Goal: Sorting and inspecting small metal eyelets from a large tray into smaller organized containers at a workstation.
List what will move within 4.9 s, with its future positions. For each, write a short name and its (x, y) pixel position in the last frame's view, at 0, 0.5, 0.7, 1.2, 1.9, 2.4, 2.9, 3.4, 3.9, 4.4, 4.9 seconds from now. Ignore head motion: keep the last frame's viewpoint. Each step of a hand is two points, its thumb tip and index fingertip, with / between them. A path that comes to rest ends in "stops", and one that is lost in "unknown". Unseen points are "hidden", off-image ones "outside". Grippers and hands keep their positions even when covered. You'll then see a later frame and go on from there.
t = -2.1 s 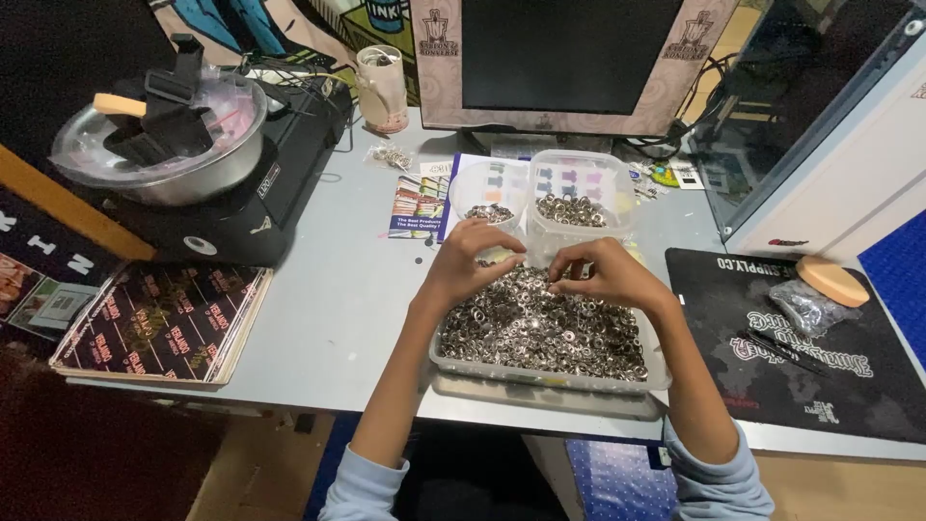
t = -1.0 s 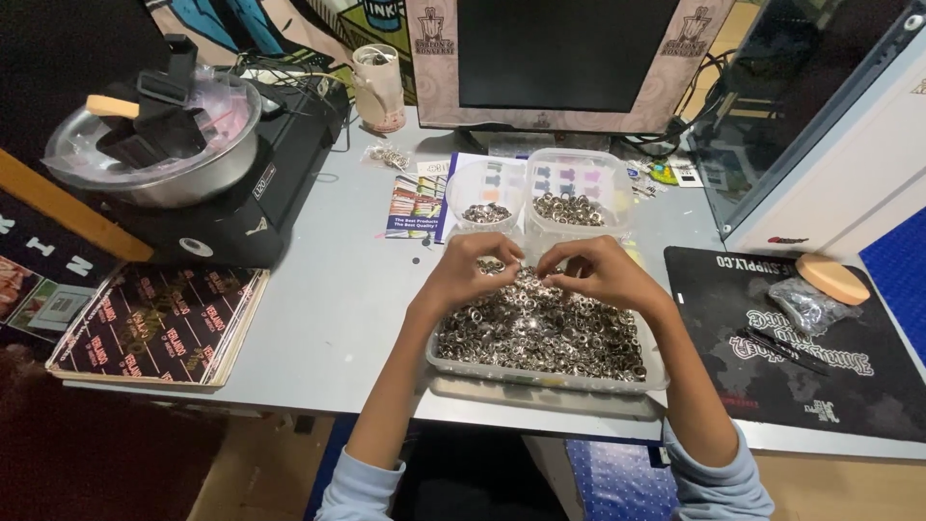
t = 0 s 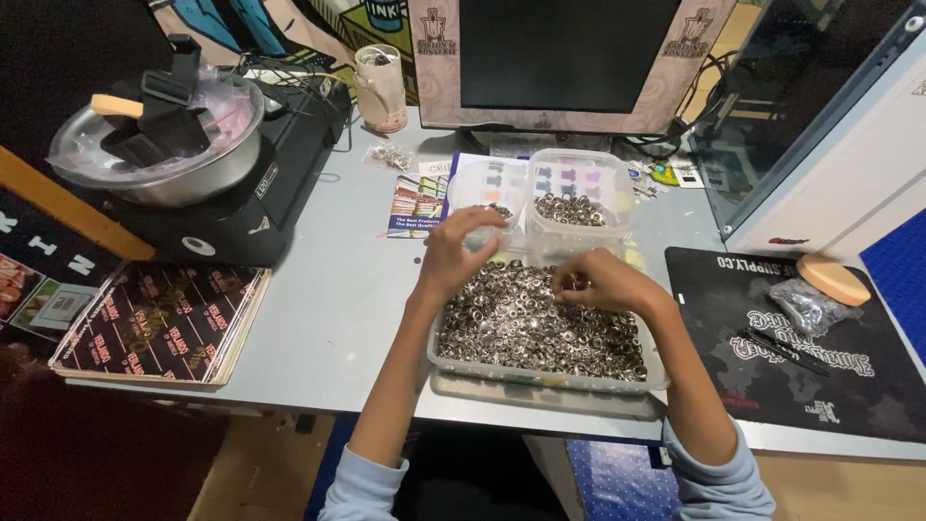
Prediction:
small metal eyelet: hidden (535, 286) (532, 282) (490, 219) hidden hidden hidden hidden hidden hidden hidden
small metal eyelet: hidden hidden hidden hidden hidden hidden hidden (547, 277) (553, 300) (574, 245) hidden
left hand: (500, 239)/(507, 226) (530, 293)/(530, 282) (527, 286)/(528, 279) (493, 223)/(491, 210) (489, 225)/(490, 208) (488, 227)/(490, 217) (489, 228)/(492, 221) (501, 239)/(504, 232) stops
right hand: (557, 303)/(551, 298) (547, 292)/(539, 288) (545, 290)/(536, 283) (556, 288)/(545, 279) (497, 331)/(480, 295) (537, 347)/(525, 341) (571, 290)/(562, 283) (547, 282)/(539, 271) (552, 308)/(548, 299) (574, 250)/(570, 239) (605, 207)/(599, 178)

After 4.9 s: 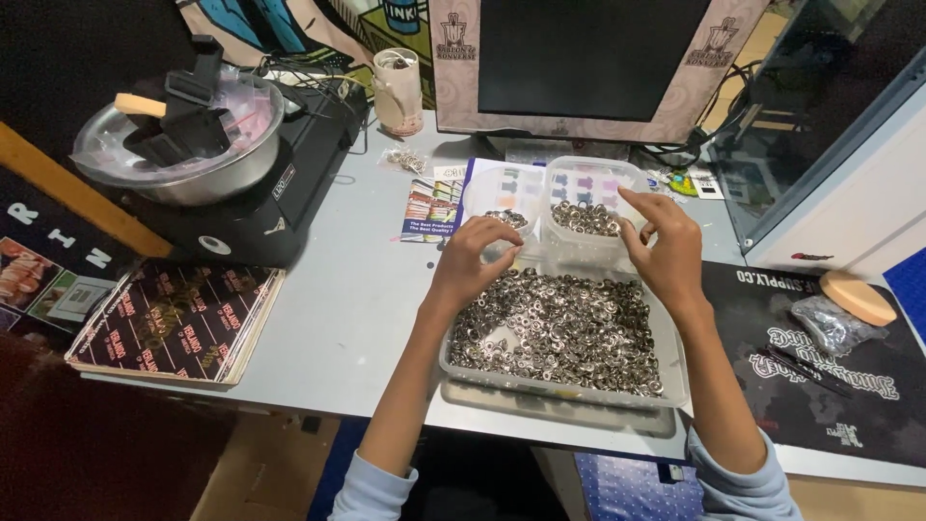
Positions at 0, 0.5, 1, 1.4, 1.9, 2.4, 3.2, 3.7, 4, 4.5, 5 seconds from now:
small metal eyelet: hidden hidden hidden hidden (581, 285) (613, 227) hidden hidden hidden hidden hidden
small metal eyelet: hidden hidden hidden hidden hidden hidden hidden hidden (578, 279) (557, 280) (579, 250)
right hand: (625, 220)/(620, 191) (606, 291)/(606, 288) (614, 297)/(604, 290) (596, 308)/(585, 289) (584, 288)/(575, 284) (618, 236)/(605, 226) (594, 305)/(588, 300) (573, 328)/(568, 321) (583, 287)/(573, 279) (564, 284)/(550, 277) (580, 251)/(573, 234)

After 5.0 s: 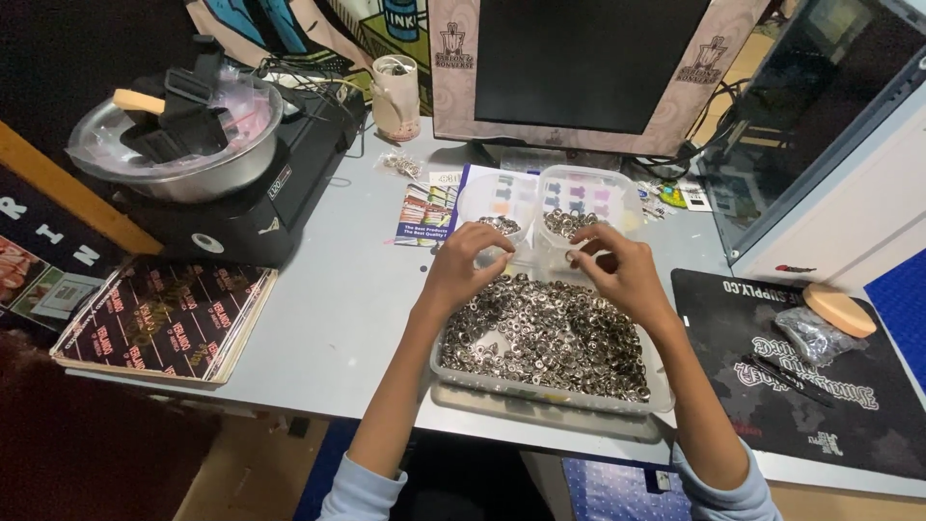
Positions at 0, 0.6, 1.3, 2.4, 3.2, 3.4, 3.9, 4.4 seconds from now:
small metal eyelet: hidden hidden hidden hidden (554, 296) (541, 303) (515, 253) hidden
left hand: (505, 258)/(512, 252) (506, 260)/(511, 253) (506, 259)/(511, 253) (506, 259)/(511, 253) (532, 294)/(534, 279) (538, 310)/(540, 296) (519, 265)/(510, 258) (494, 239)/(497, 215)
right hand: (571, 258)/(564, 241) (582, 288)/(566, 280) (577, 307)/(563, 294) (571, 296)/(555, 290) (555, 296)/(549, 290) (552, 303)/(547, 293) (554, 301)/(547, 290) (563, 311)/(550, 303)

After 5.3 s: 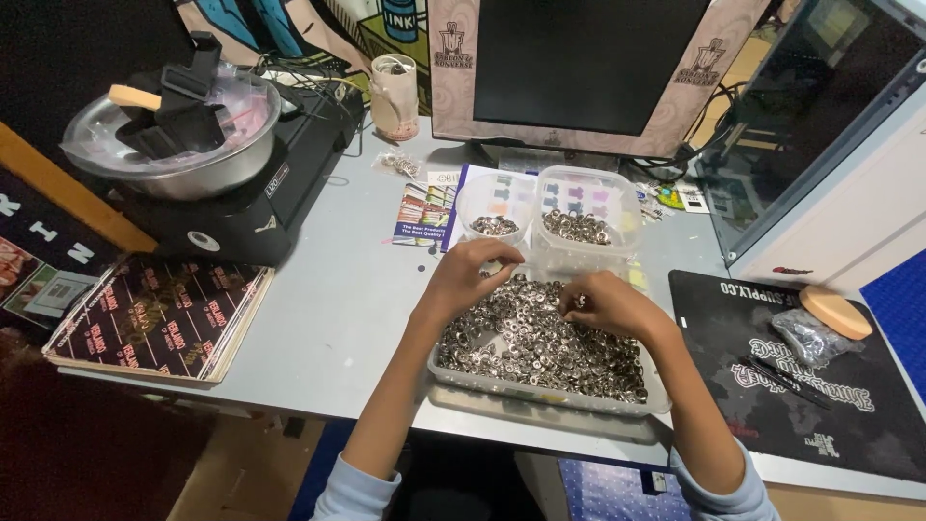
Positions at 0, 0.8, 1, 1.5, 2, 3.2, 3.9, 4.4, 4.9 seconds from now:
small metal eyelet: hidden (532, 294) (528, 282) (523, 266) (516, 254) hidden hidden hidden hidden
left hand: (513, 269)/(523, 261) (530, 301)/(531, 286) (529, 290)/(531, 276) (521, 275)/(524, 256) (512, 264)/(514, 248) (502, 249)/(512, 244) (505, 258)/(514, 252) stops
right hand: (563, 322)/(554, 315) (547, 313)/(531, 299) (548, 310)/(528, 289) (554, 315)/(531, 257) (548, 306)/(527, 280) (553, 328)/(532, 320) (550, 307)/(536, 298) (551, 333)/(531, 319) (561, 322)/(541, 312)

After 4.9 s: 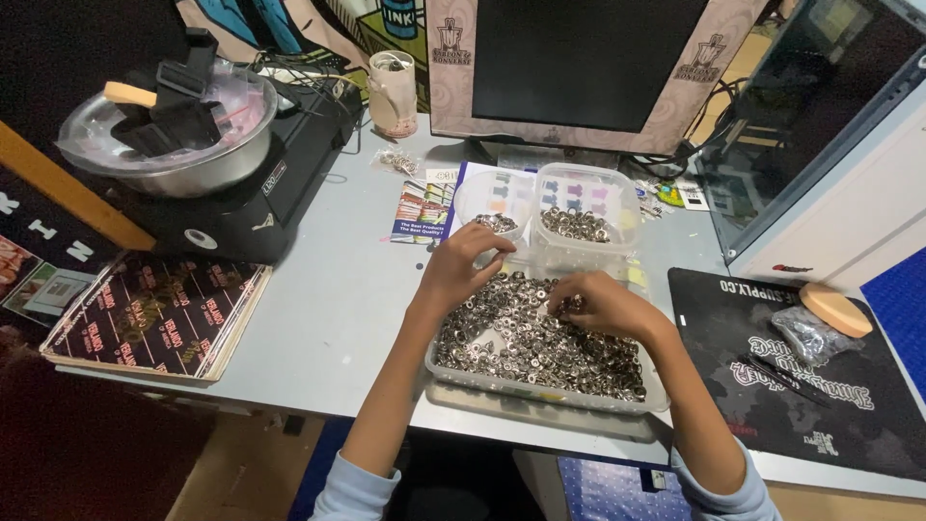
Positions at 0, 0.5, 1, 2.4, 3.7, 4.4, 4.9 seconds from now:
small metal eyelet: hidden hidden hidden hidden hidden (526, 307) (530, 268)
left hand: (502, 257)/(512, 251) (502, 259)/(511, 251) (502, 260)/(512, 252) (502, 262)/(511, 253) (500, 263)/(511, 255) (510, 262)/(519, 254) (531, 258)/(546, 236)
right hand: (559, 320)/(540, 310) (556, 322)/(541, 304) (559, 307)/(550, 300) (539, 311)/(525, 307) (589, 328)/(584, 309) (527, 311)/(524, 310) (537, 284)/(530, 274)

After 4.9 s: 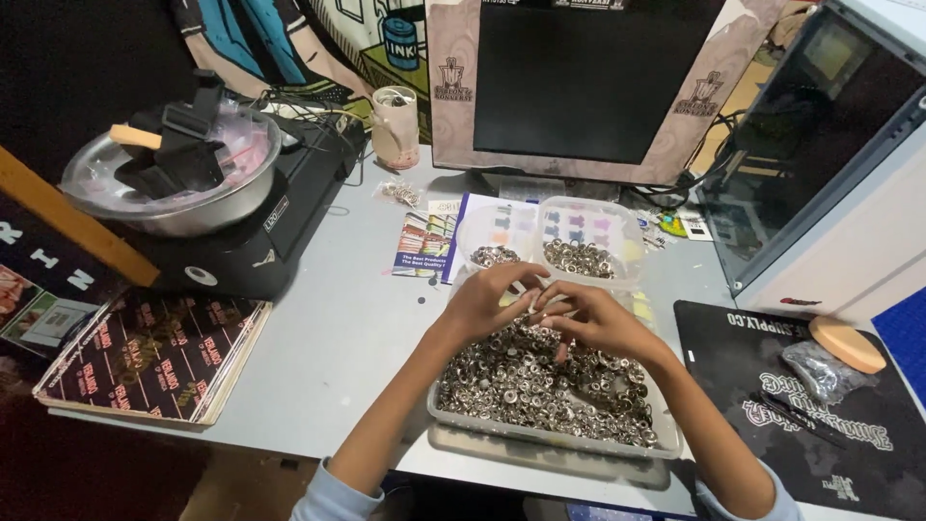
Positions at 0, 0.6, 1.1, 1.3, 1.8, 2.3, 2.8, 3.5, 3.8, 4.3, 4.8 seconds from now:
small metal eyelet: (534, 308) (547, 309) (523, 275) (496, 252) hidden hidden hidden hidden hidden hidden hidden
small metal eyelet: hidden hidden hidden hidden (547, 340) (545, 305) (563, 287) hidden hidden hidden hidden
left hand: (535, 296)/(549, 274) (544, 316)/(550, 302) (523, 280)/(524, 274) (494, 257)/(484, 255) (511, 267)/(514, 255) (534, 308)/(538, 304) (537, 306)/(540, 297) (534, 305)/(539, 297) (533, 308)/(536, 303) stops
right hand: (542, 324)/(534, 313) (548, 314)/(549, 301) (546, 326)/(549, 312) (552, 357)/(552, 348) (549, 342)/(546, 336) (552, 311)/(547, 303) (569, 295)/(558, 288) (550, 327)/(542, 318) (547, 362)/(535, 344) (549, 333)/(539, 319) (549, 314)/(541, 305)

